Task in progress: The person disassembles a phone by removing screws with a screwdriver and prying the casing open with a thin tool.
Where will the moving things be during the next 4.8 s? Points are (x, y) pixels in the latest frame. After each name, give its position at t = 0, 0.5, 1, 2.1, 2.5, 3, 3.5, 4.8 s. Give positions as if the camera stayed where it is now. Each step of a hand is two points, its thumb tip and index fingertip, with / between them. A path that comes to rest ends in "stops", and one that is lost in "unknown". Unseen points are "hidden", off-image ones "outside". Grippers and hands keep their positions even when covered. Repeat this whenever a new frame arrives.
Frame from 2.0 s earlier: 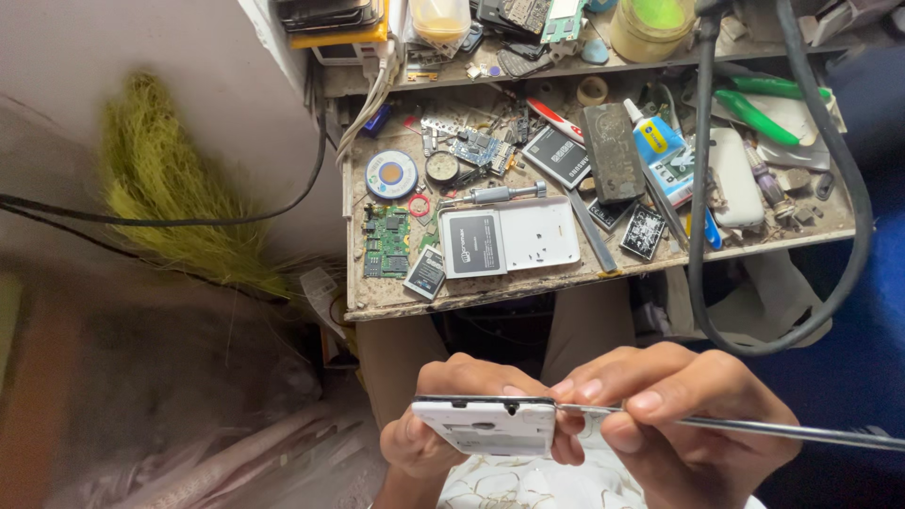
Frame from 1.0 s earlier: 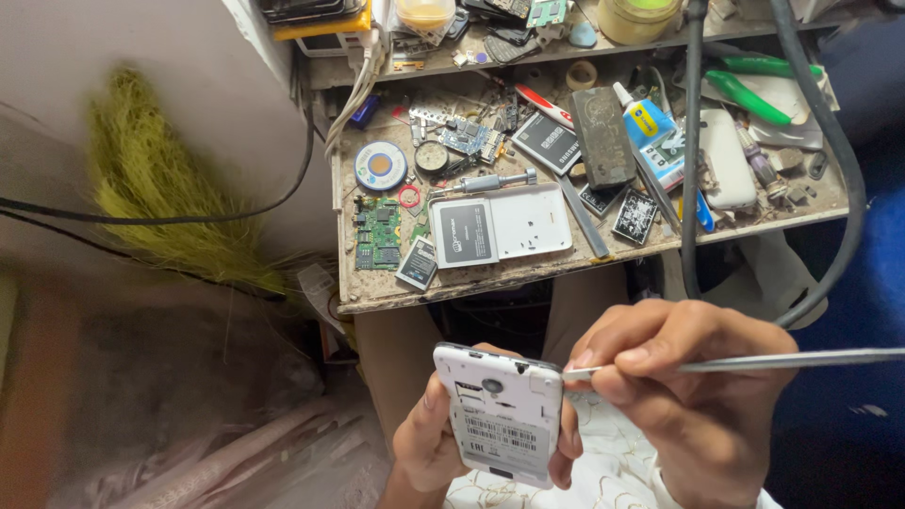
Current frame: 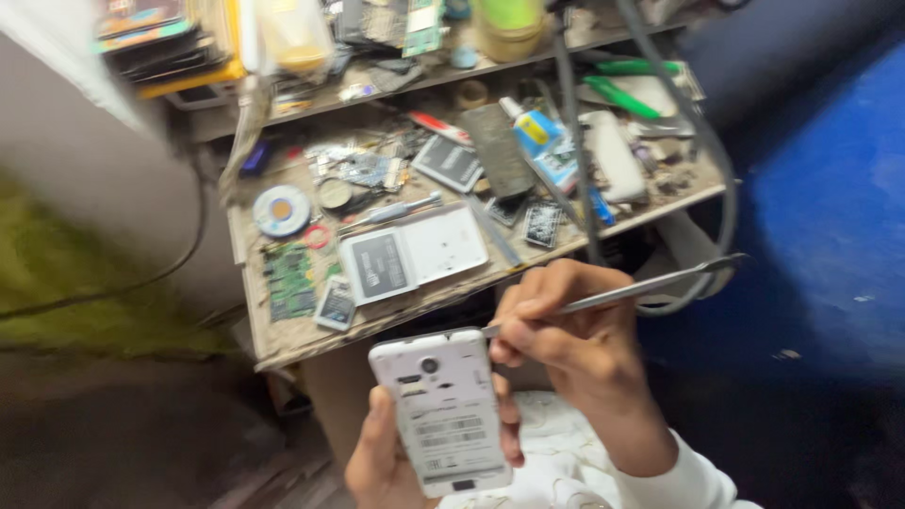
white smartphone without back cover: (443, 411) (444, 391) (345, 355) (351, 364) (325, 371) (418, 453) (440, 414) (452, 417)
thin metal pry tool: (615, 296) (602, 271) (593, 398) (524, 503) (536, 484) (628, 350) (620, 337) (600, 379)
left hand: (369, 390)/(484, 361) (378, 369)/(490, 350) (240, 390)/(326, 275) (233, 397)/(334, 305) (238, 413)/(307, 297) outside/(451, 402) (353, 493)/(452, 389) (431, 461)/(452, 385)
right hand: (524, 329)/(545, 326) (515, 303)/(530, 277) (477, 381)/(489, 363) (412, 465)/(433, 447) (451, 476)/(470, 440) (561, 380)/(583, 355) (551, 349)/(586, 329) (522, 399)/(552, 331)

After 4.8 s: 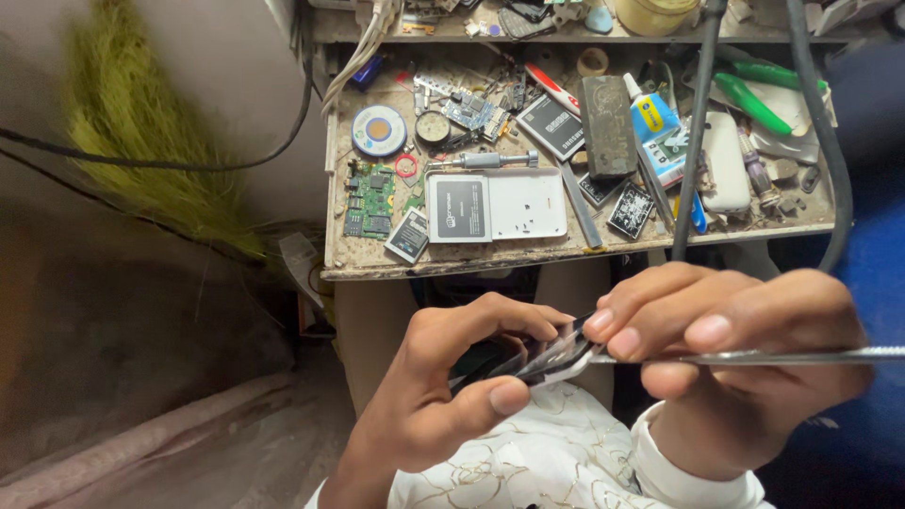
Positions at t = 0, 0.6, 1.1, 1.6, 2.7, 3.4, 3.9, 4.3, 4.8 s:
white smartphone without back cover: (544, 362) (531, 379) (537, 400) (542, 396) (550, 391) (513, 342) (504, 322) (507, 328) (513, 323)
thin metal pry tool: (778, 358) (748, 330) (782, 367) (805, 402) (823, 289) (777, 296) (768, 247) (674, 199) (698, 227)
left hand: (522, 395)/(543, 334) (504, 421)/(536, 351) (509, 442)/(553, 370) (528, 426)/(561, 362) (480, 386)/(552, 358) (416, 351)/(530, 311) (428, 302)/(544, 308) (440, 294)/(547, 311) (508, 323)/(493, 279)
right hand: (670, 357)/(721, 298) (669, 362)/(696, 314) (674, 403)/(706, 341) (656, 422)/(701, 394) (729, 320)/(738, 311) (645, 309)/(694, 275) (602, 257)/(657, 270) (595, 246)/(638, 233) (597, 294)/(640, 279)

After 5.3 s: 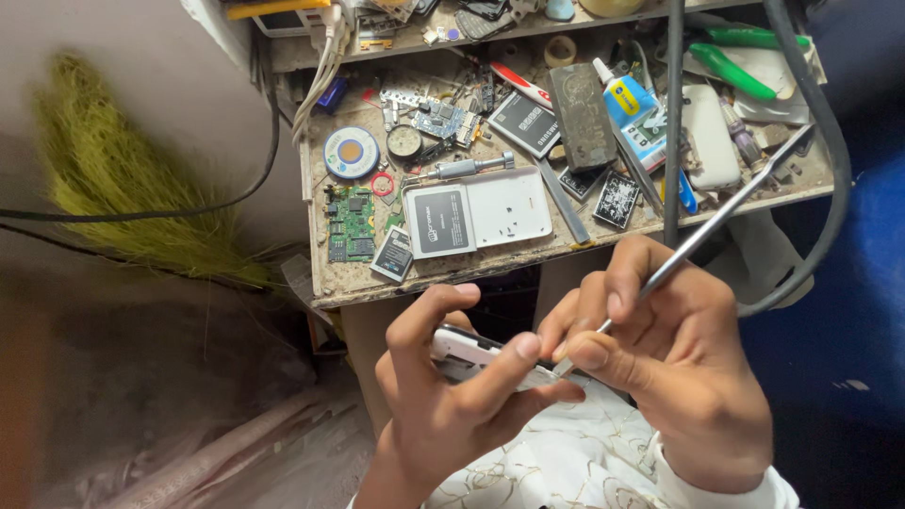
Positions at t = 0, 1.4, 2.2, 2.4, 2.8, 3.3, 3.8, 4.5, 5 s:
white smartphone without back cover: (474, 356) (493, 315) (502, 305) (502, 305) (503, 302) (494, 294) (509, 311) (521, 320) (530, 329)
thin metal pry tool: (689, 246) (729, 286) (725, 307) (730, 309) (728, 298) (687, 274) (686, 243) stops
left hand: (585, 393)/(532, 333) (578, 362)/(503, 287) (584, 332)/(519, 274) (573, 322)/(525, 272) (565, 314)/(519, 267) (556, 305)/(501, 258) (577, 341)/(518, 275) (586, 346)/(511, 266) (563, 340)/(514, 269)
right hand: (573, 350)/(618, 318) (579, 299)/(619, 280) (568, 293)/(608, 302) (559, 298)/(598, 302) (555, 285)/(599, 301) (575, 277)/(562, 269) (590, 270)/(595, 238) (586, 267)/(598, 240) (586, 261)/(596, 235)

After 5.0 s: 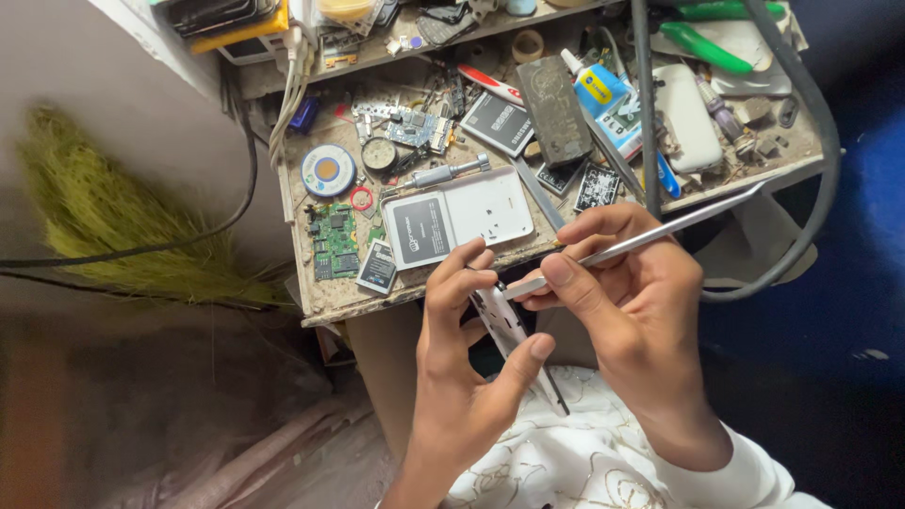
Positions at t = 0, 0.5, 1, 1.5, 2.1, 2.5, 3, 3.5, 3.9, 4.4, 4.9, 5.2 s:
white smartphone without back cover: (509, 336) (505, 334) (486, 324) (487, 318) (511, 323) (499, 287) (489, 281) (487, 280) (494, 282) (474, 289) (478, 287) (485, 282)
thin metal pry tool: (662, 230) (700, 254) (674, 256) (666, 257) (713, 304) (672, 242) (669, 236) (651, 239) (663, 237) (677, 286) (634, 333) (634, 353)
left hand: (545, 344)/(487, 276) (535, 339)/(466, 294) (530, 332)/(466, 302) (525, 321)/(464, 300) (499, 315)/(431, 305) (474, 284)/(427, 286) (462, 277)/(422, 276) (469, 281)/(429, 281) (448, 291)/(417, 290) (426, 297)/(396, 306) (443, 303)/(406, 318) (443, 302)/(408, 317)
right hand: (558, 263)/(567, 235) (544, 295)/(558, 258) (529, 310)/(545, 260) (527, 297)/(538, 256) (573, 291)/(598, 263) (570, 230)/(595, 212) (565, 218)/(590, 212) (560, 213)/(586, 207) (573, 222)/(596, 212) (564, 274)/(600, 257) (488, 331)/(512, 289) (494, 323)/(518, 298)

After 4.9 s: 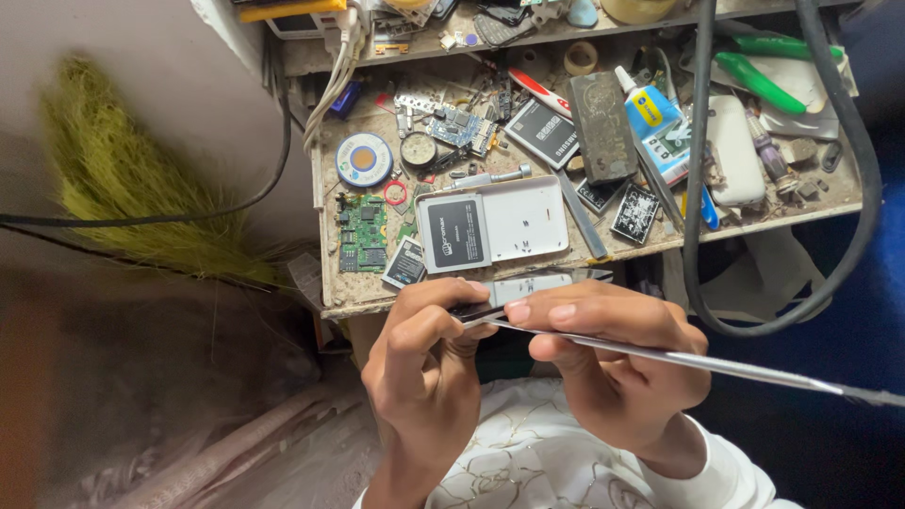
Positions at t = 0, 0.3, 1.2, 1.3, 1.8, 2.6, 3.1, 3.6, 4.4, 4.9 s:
white smartphone without back cover: (523, 294) (532, 290) (532, 291) (527, 291) (512, 291) (514, 314) (547, 309) (547, 308) (536, 339) (537, 333)
thin metal pry tool: (700, 362) (696, 383) (710, 373) (711, 412) (726, 279) (688, 206) (735, 404) (732, 425) (655, 184) (705, 246)
left hand: (483, 305)/(449, 317) (483, 305)/(452, 317) (489, 306)/(461, 320) (478, 308)/(464, 318) (481, 320)/(474, 331) (490, 347)/(487, 344) (494, 355)/(492, 362) (499, 366)/(493, 376) (515, 378)/(521, 357) (513, 354)/(515, 342)
right hand: (539, 341)/(571, 302) (544, 334)/(575, 312) (553, 333)/(587, 318) (542, 327)/(567, 326) (539, 309)/(565, 311) (547, 302)/(567, 296) (607, 380)/(653, 352) (603, 399)/(660, 382) (556, 331)/(585, 319) (553, 319)/(584, 313)

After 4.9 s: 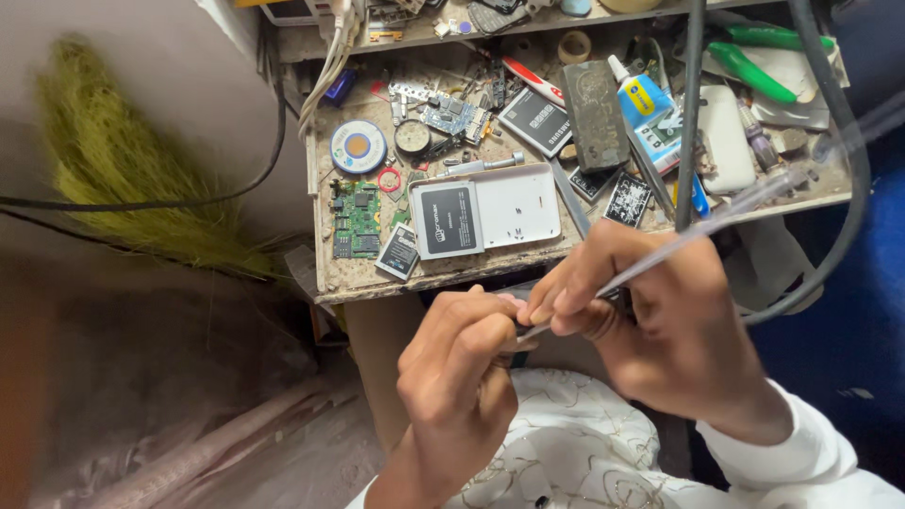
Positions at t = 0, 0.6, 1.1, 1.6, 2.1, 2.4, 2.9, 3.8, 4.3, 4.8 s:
white smartphone without back cover: (529, 320) (553, 311) (553, 309) (541, 314) (536, 330) (549, 321) (552, 306) (561, 317) (543, 339) (544, 349)
thin metal pry tool: (693, 233) (743, 403) (592, 396) (752, 351) (751, 355) (735, 437) (722, 451) (709, 454) (715, 228) (740, 236)
left hand: (504, 341)/(507, 327) (493, 360)/(498, 349) (497, 356)/(503, 347) (508, 363)/(512, 351) (507, 347)/(505, 349) (506, 352)/(508, 351) (506, 359)/(513, 347) (509, 368)/(519, 350) (520, 365)/(530, 351) (534, 340)/(514, 346)
right hand: (544, 305)/(575, 299) (610, 364)/(640, 365) (556, 411)/(605, 396) (623, 336)/(645, 335) (637, 361)/(654, 336) (595, 407)/(628, 386) (576, 432)/(600, 399) (569, 425)/(597, 387) (570, 327)/(600, 323) (573, 333)/(591, 326)

